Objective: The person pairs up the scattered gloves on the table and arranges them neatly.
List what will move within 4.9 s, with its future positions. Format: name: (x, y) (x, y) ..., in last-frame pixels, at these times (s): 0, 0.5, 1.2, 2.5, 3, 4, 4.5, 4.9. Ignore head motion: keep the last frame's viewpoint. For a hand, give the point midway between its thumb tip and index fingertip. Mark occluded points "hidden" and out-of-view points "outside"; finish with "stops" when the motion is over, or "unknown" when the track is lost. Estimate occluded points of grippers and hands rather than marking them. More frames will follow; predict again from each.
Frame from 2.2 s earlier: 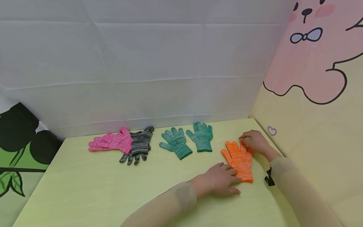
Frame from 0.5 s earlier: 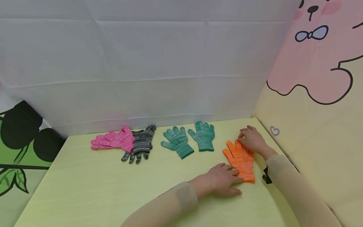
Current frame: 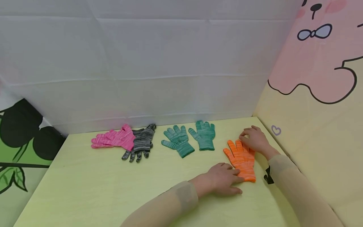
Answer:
left hand: (239, 186) (238, 185) (238, 185) (218, 149) (218, 150) (231, 157) (232, 176) (232, 177)
right hand: (235, 138) (244, 153) (243, 168) unknown

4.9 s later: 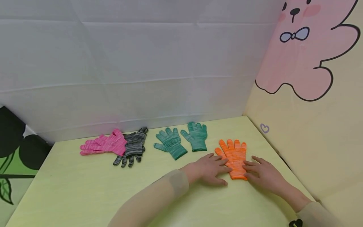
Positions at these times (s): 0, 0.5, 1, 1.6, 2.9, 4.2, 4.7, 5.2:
left hand: (225, 176) (223, 175) (203, 175) (185, 188) (162, 167) (167, 157) (167, 159) (169, 160)
right hand: (237, 169) (234, 166) (231, 166) (229, 164) (215, 134) (200, 140) (196, 138) (195, 136)

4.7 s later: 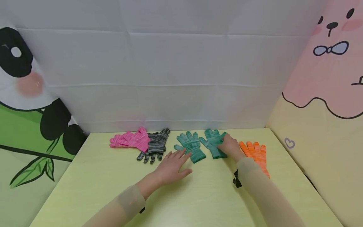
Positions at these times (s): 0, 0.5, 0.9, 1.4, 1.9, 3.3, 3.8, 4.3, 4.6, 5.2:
green knit glove: (216, 144) (214, 144) (216, 144) (225, 137) (229, 141) (224, 164) (227, 167) stops
right hand: (215, 144) (214, 142) (215, 138) (225, 130) (231, 135) (225, 154) (229, 157) (232, 164) (226, 172) (228, 171)

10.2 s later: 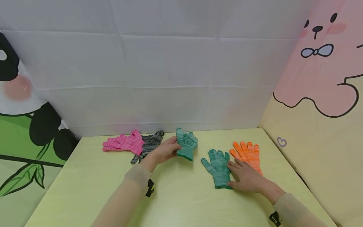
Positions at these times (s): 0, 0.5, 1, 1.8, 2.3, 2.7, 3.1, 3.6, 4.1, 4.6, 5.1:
green knit glove: (187, 144) (190, 146) (183, 164) (183, 171) (181, 173) stops
left hand: (178, 141) (179, 142) (175, 157) (173, 165) (166, 167) (171, 171) (178, 179) (181, 177) (186, 179) unknown

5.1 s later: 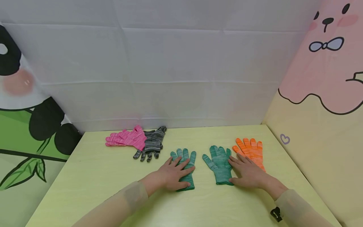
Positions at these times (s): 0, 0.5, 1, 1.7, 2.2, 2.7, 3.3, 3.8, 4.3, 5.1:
green knit glove: (184, 169) (184, 169) (184, 169) (184, 169) (182, 167) (180, 166) (180, 166) (184, 169) (185, 170) (184, 144)

